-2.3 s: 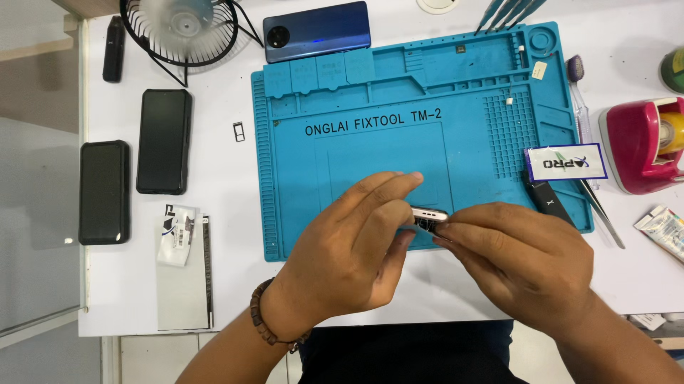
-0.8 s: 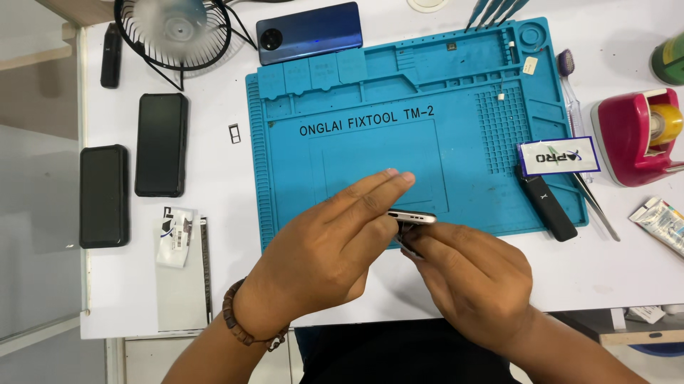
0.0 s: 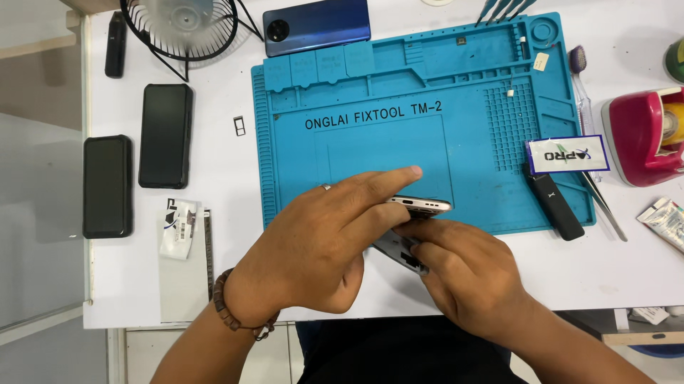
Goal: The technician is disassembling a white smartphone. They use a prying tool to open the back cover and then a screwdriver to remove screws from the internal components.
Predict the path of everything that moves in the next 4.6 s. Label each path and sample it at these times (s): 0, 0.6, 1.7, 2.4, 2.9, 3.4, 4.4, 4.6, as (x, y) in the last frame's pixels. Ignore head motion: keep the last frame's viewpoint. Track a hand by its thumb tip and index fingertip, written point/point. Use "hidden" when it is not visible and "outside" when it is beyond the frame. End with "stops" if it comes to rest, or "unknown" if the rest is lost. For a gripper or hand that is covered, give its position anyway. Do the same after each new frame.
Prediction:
white smartphone body: (417, 206) (417, 209) (415, 224) (413, 211) (407, 240) (383, 226) (378, 212) (373, 203)
white phone back cover with grey inside: (400, 250) (390, 269) (387, 284) (383, 285) (394, 294) (365, 257) (377, 251) (377, 243)
left hand: (346, 243)/(403, 212) (338, 256)/(401, 219) (384, 228)/(390, 239) (372, 216)/(394, 221) (368, 238)/(397, 210) (352, 208)/(363, 208) (349, 205)/(363, 176) (346, 198)/(326, 171)
right hand: (431, 250)/(420, 250) (438, 273)/(422, 279) (422, 288)/(416, 296) (416, 314)/(411, 312) (426, 304)/(422, 300) (444, 255)/(445, 250) (377, 234)/(377, 185) (383, 224)/(372, 198)

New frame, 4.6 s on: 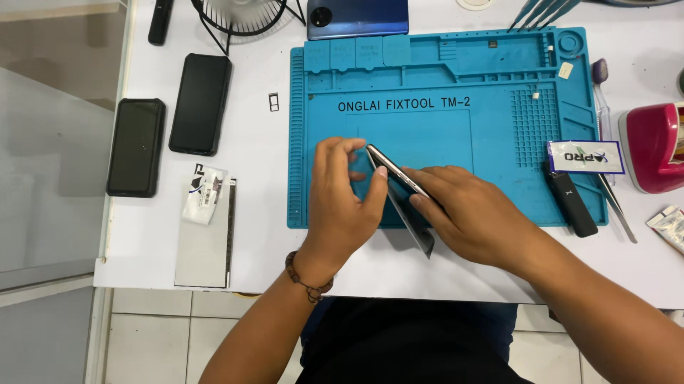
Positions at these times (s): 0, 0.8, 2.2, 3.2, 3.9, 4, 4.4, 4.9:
white smartphone body: (404, 180) (392, 183) (410, 174) (422, 161) (417, 160) (418, 163) (414, 160) (413, 165)
white phone back cover with grey inside: (406, 217) (395, 216) (386, 205) (407, 205) (416, 203) (417, 206) (415, 205) (422, 200)
left hand: (381, 170)/(364, 144) (356, 169)/(361, 152) (353, 168)/(347, 159) (379, 195)/(365, 163) (387, 215)/(361, 194) (386, 216)/(362, 196) (390, 232)/(378, 196) (362, 192)/(375, 185)
right hand: (413, 199)/(402, 177) (409, 212)/(398, 173) (427, 195)/(406, 168) (442, 161)/(426, 151) (431, 152)/(416, 141) (428, 152)/(416, 138) (419, 147)/(410, 132) (416, 154)/(414, 139)

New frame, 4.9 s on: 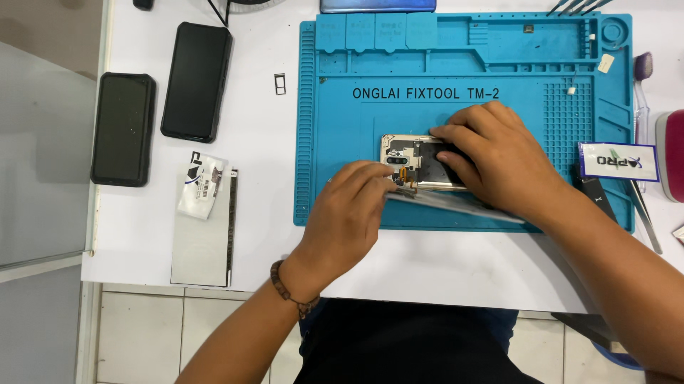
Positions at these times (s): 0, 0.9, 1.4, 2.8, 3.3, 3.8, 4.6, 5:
white smartphone body: (436, 163) (447, 179) (439, 181) (441, 179) (443, 180) (431, 180) stops
white phone back cover with grey inside: (449, 205) (453, 154) (447, 155) (460, 149) (458, 145) (453, 158) stops
left hand: (382, 192)/(397, 185) (399, 166)/(399, 140) (389, 172)/(394, 137) (400, 186)/(395, 115) (397, 178)/(412, 144) (393, 165)/(408, 148) stops
right hand: (440, 151)/(440, 135) (480, 178)/(478, 158) (477, 176)/(474, 153) (488, 160)/(474, 148) (500, 178)/(475, 158) (407, 178)/(411, 172) (405, 171)/(413, 167) (410, 172)/(415, 169)

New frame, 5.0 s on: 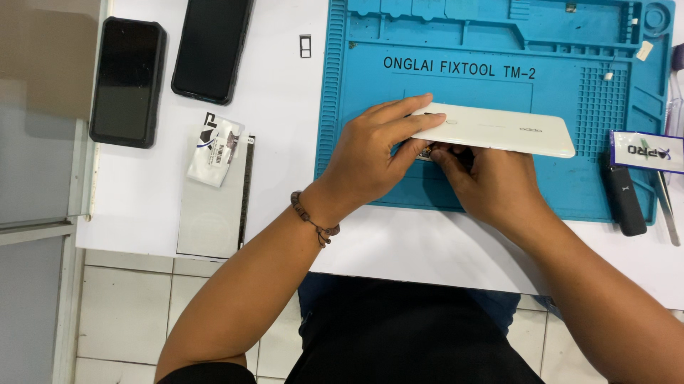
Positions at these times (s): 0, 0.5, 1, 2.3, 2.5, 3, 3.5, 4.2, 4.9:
white smartphone body: (460, 155) (455, 152) (453, 148) (461, 156) (473, 129) (473, 129) (473, 129) (485, 134) (472, 135)
white phone back cover with grey inside: (492, 130) (495, 129) (497, 127) (502, 138) (495, 153) (468, 187) (453, 194) (447, 196) (447, 196)
left hand: (429, 136)/(443, 118) (420, 135)/(440, 117) (416, 134)/(438, 115) (415, 140)/(436, 122) (410, 158)/(435, 139) (400, 186)/(413, 146) (397, 203)/(408, 190) (429, 157)/(462, 89) (420, 164)/(441, 99)
right hand: (439, 149)/(444, 147) (445, 151)/(437, 143) (439, 150)/(436, 152) (453, 163)/(451, 129) (531, 167)/(514, 180) (514, 189)/(515, 185) (510, 224)/(496, 199) (653, 224)/(676, 221) (520, 191)/(518, 179)

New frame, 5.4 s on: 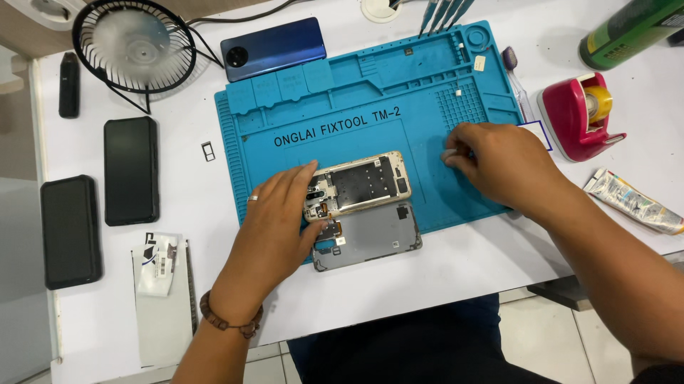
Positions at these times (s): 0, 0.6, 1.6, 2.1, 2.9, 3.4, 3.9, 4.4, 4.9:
white smartphone body: (356, 187) (353, 189) (356, 186) (351, 195) (338, 189) (331, 194) (328, 195) (329, 197) (341, 195)
white prying pick: (429, 183) (444, 158) stops
grey screwdriver with black cap: (440, 14) (440, 14) (440, 14) (431, 20) (413, 120) (270, 159) (268, 168) (268, 175) (271, 167)
left hand: (324, 223)/(316, 165) (317, 228)/(288, 184) (315, 223)/(291, 182) (312, 228)/(291, 188) (303, 224)/(285, 185) (298, 224)/(289, 201) (298, 224)/(288, 202) (268, 214)/(263, 192) (285, 187)/(284, 169)
right hand: (450, 159)/(453, 149) outside outside outside (436, 113)/(435, 85) (300, 168)/(295, 131) (279, 170)/(299, 143) (329, 168)/(291, 150) (292, 175)/(291, 142)

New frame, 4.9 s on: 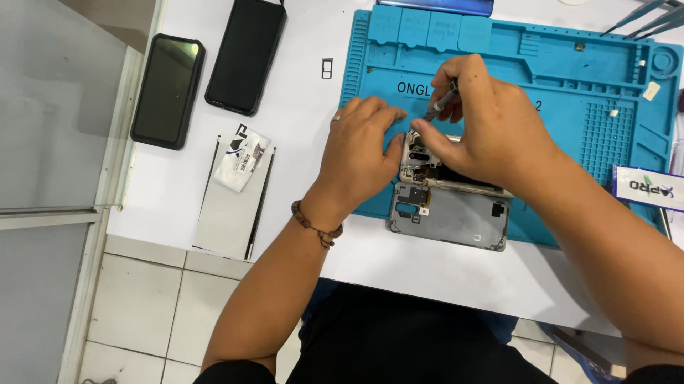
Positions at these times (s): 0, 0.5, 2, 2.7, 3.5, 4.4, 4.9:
grey screwdriver with black cap: (439, 105) (461, 102) (469, 101) (449, 109) (441, 114) (438, 123) (437, 128)
left hand: (401, 134)/(405, 116) (403, 120)/(405, 121) (401, 128)/(400, 136) (397, 133)/(403, 129) (403, 143)/(408, 137) (400, 120)/(406, 113) (400, 140)/(413, 126)
right hand: (423, 124)/(443, 89) (446, 107)/(477, 80) (450, 100)/(483, 78) (427, 117)/(453, 90) (432, 115)/(455, 91) (425, 128)/(446, 125) (456, 145)/(442, 108)

